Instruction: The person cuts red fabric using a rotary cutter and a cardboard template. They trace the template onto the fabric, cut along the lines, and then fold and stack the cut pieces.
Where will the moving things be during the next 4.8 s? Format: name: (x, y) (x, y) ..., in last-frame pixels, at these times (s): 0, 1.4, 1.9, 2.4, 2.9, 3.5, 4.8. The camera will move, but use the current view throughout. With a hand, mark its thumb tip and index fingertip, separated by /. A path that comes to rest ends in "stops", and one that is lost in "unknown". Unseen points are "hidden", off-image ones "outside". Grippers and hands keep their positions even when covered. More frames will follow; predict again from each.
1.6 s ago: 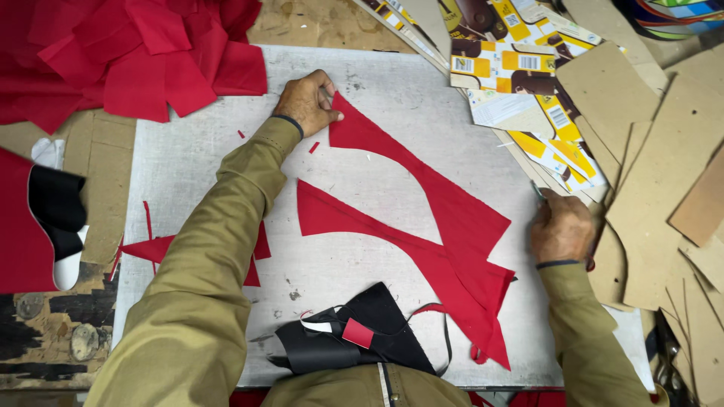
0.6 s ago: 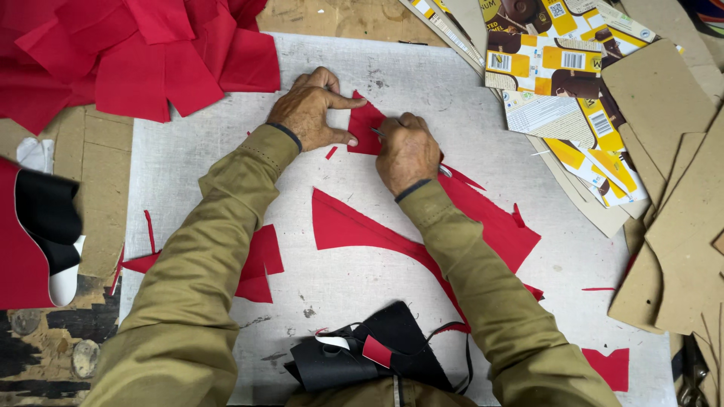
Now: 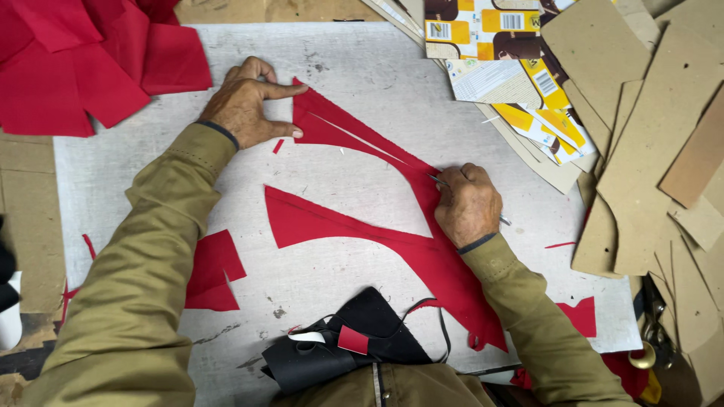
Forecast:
teal cutting knife: (469, 199) (369, 103) (426, 139) (654, 299) (485, 98) (446, 255) hidden
curved red fabric offcut: (405, 170) (394, 165) (410, 177) (203, 54) (201, 158) (229, 182) hidden
curved red fabric offcut with marked line: (413, 251) (413, 251) (413, 251) (413, 251) (413, 251) (395, 254) hidden
pointed red fabric offcut: (212, 271) (212, 271) (212, 271) (212, 271) (183, 276) (277, 293) hidden
long narrow red fabric strip: hidden (338, 100) (376, 118) (559, 278) (381, 85) (388, 107) (388, 107)
left hand: (298, 144)/(304, 94) (318, 115)/(306, 90) (320, 118)/(318, 94) (173, 106)/(172, 82) (130, 278)/(141, 276) (271, 278)/(265, 274) (447, 326)/(425, 252)
right hand: (445, 188)/(442, 177) (359, 124)/(368, 107) (412, 152)/(406, 147) (612, 283)/(598, 283) (495, 94)/(479, 57) (411, 267)/(412, 259) (513, 401)/(522, 385)

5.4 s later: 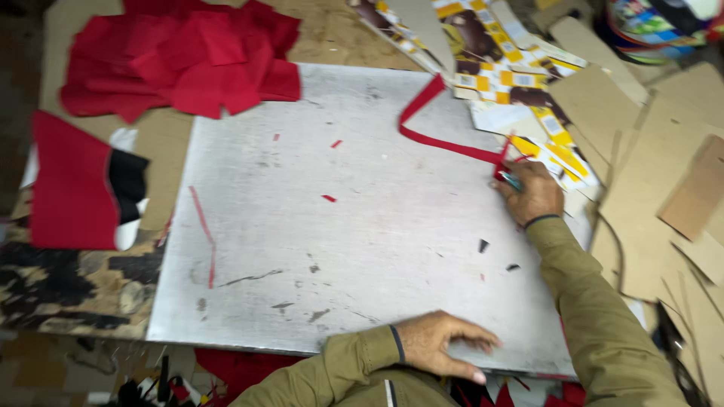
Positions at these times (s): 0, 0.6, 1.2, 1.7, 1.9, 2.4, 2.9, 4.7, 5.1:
teal cutting knife: (511, 180) hidden hidden hidden (511, 235) stops
pile of red fabric pieces: (181, 59) (181, 59) (155, 27) (147, 51) (212, 142) (213, 153) stops
large red fabric sheet: hidden hidden hidden (97, 1) (214, 57) (244, 95) (407, 246) (401, 142) (396, 168)
left hand: (471, 376)/(488, 350) (144, 89)/(174, 89) (140, 59)/(155, 55) (161, 20)/outside (222, 120)/(162, 78) (247, 80)/(250, 51) (413, 275)/(406, 272) (336, 280)/(316, 272) (323, 319)/(311, 313)
right hand: (502, 188)/(512, 174) (402, 195)/(422, 157) (211, 53)/(192, 40) (191, 59)/(184, 41) (243, 141)/(246, 137) (423, 225)/(435, 201) (497, 241)/(500, 224) unknown

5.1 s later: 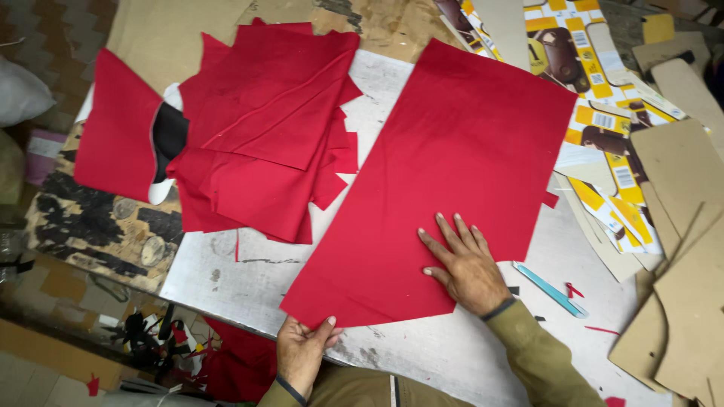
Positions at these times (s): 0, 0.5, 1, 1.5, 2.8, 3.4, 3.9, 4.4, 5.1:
large red fabric sheet: (441, 187) (451, 169) stops
folded red fabric panel with diagonal edge: (283, 102) (267, 106) (296, 129) (416, 213) (411, 240) (404, 281) stops
folded red fabric piece: hidden hidden hidden (269, 158) (269, 158) (268, 153) (397, 107) (446, 229) (401, 229)
left hand: (329, 319)/(318, 309) (283, 180)/(262, 137) (286, 160)/(303, 137) (335, 224)/(360, 236) (392, 281)/(404, 244) (247, 142)/(246, 121) (379, 95)/(378, 97) (386, 219)/(393, 223) (366, 245)/(373, 219)
right hand: (426, 265)/(424, 229) (321, 130)/(341, 125) (351, 102)/(346, 93) (468, 285)/(502, 274) (489, 395)/(492, 388) (429, 362)/(434, 339) (443, 335)/(515, 296) (517, 297)/(521, 262) (493, 368)/(500, 360)

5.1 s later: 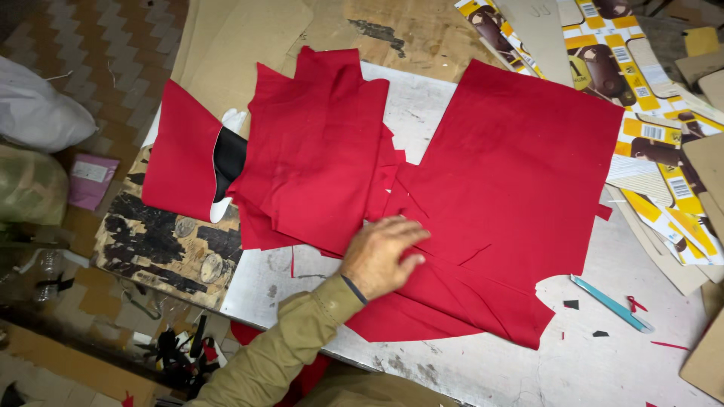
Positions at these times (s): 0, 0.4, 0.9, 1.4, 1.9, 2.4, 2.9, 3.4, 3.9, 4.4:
small red fabric rectangle: hidden (326, 102) (317, 91) (275, 222) (260, 215) (257, 211) (255, 213) (257, 220) (255, 226) (252, 225)
wide red fabric panel: (328, 170) (328, 170) (328, 170) (322, 171) (448, 139) (480, 238) (451, 241) (451, 241) (451, 241) hidden
wide red fabric panel with pointed corner: hidden hidden hidden hidden (303, 132) (303, 132) (295, 131) (436, 93) (584, 149) (479, 233)
left hand: (421, 260)/(426, 233) (377, 144)/(340, 112) (316, 91)/(306, 90) (263, 219)/(272, 210) (256, 223)/(263, 206) (261, 228)/(261, 209) (259, 229)/(256, 209) (261, 231)/(257, 211) (255, 235)/(249, 211) (256, 229)/(233, 202)
right hand: (547, 389)/(551, 381) (524, 365)/(518, 355) (457, 368)/(454, 345) (362, 175)/(370, 175) (536, 132)/(539, 87) (530, 308)/(489, 271) (324, 121)/(339, 114) (527, 77)/(509, 63) (537, 217)/(525, 158) (483, 299)/(541, 260)

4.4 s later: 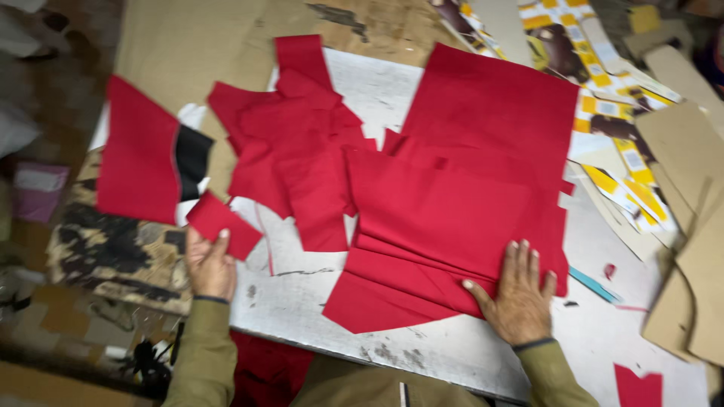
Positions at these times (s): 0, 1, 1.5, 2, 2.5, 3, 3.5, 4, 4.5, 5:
wide red fabric panel with pointed corner: (452, 215) (465, 215) (433, 202) (433, 202) (433, 202) (433, 202) (433, 202) (433, 202) hidden hidden
oblong red fabric piece: (311, 181) (311, 181) (308, 172) (297, 164) (412, 236) (458, 203) (458, 203) (458, 203) hidden hidden
angular red fabric piece: hidden hidden hidden hidden (273, 156) (294, 159) (293, 156) (325, 103) (423, 182) (423, 182)
tapered red fabric piece: hidden hidden hidden hidden hidden hidden (223, 95) (223, 95) (223, 95) (251, 116)
left hand: (228, 229)/(200, 203) (455, 292)/(469, 244) (307, 195)/(272, 171) (279, 163)/(293, 154) (402, 270)/(369, 251) (268, 173)/(237, 153) (267, 154)/(266, 137) (325, 120)/(340, 99) (299, 143)/(260, 107) (231, 123)/(220, 124)
right hand: (460, 278)/(511, 236) (500, 293)/(502, 288) (328, 169)/(349, 140) (313, 184)/(304, 167) (424, 250)/(430, 235) (536, 236)/(560, 220) (482, 284)/(484, 271) (472, 293)/(473, 288) (450, 288)/(453, 285) (405, 282)/(405, 279)

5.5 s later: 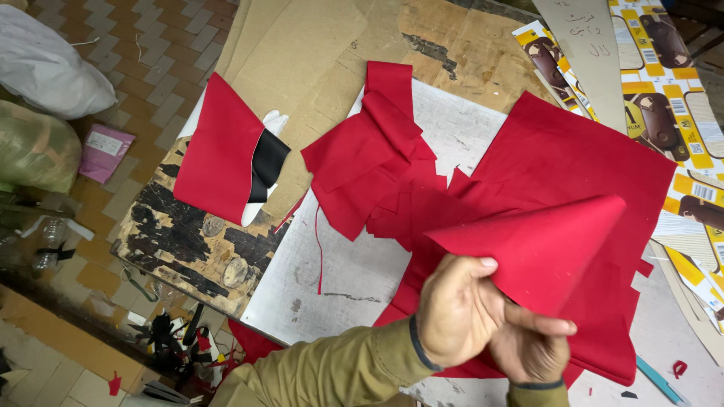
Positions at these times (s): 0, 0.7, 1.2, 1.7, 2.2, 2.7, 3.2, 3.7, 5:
pile of red fabric pieces: (373, 161) (373, 161) (373, 161) (373, 161) (373, 161) (373, 161) (373, 161) (373, 161) (390, 163)
tapered red fabric piece: (537, 249) (529, 285) (529, 285) hidden hidden hidden hidden hidden hidden
rectangular red fabric panel: (356, 158) (374, 155) (439, 141) (577, 269) (498, 260) (498, 260) (498, 260) (498, 260) hidden
small red fabric square: hidden hidden hidden hidden (384, 190) (285, 261) (314, 256) (337, 269) (381, 192)
long red fabric band: (389, 85) (389, 85) (389, 85) (389, 85) (389, 85) (391, 136) (453, 153) (586, 188) (539, 274)
left hand: (480, 260)/(538, 271) (384, 114)/(420, 103) (466, 92)/(467, 70) (482, 210)/(469, 174) (388, 188)/(381, 171) (282, 256)/(285, 237) (313, 254)/(309, 235) (332, 262)/(326, 235) (384, 170)/(376, 169)
right hand: (573, 318)/(531, 263) (573, 339)/(600, 336) (529, 320)/(561, 295) (648, 356)/(657, 347) (491, 215)/(498, 197) (394, 81)/(399, 41) unknown

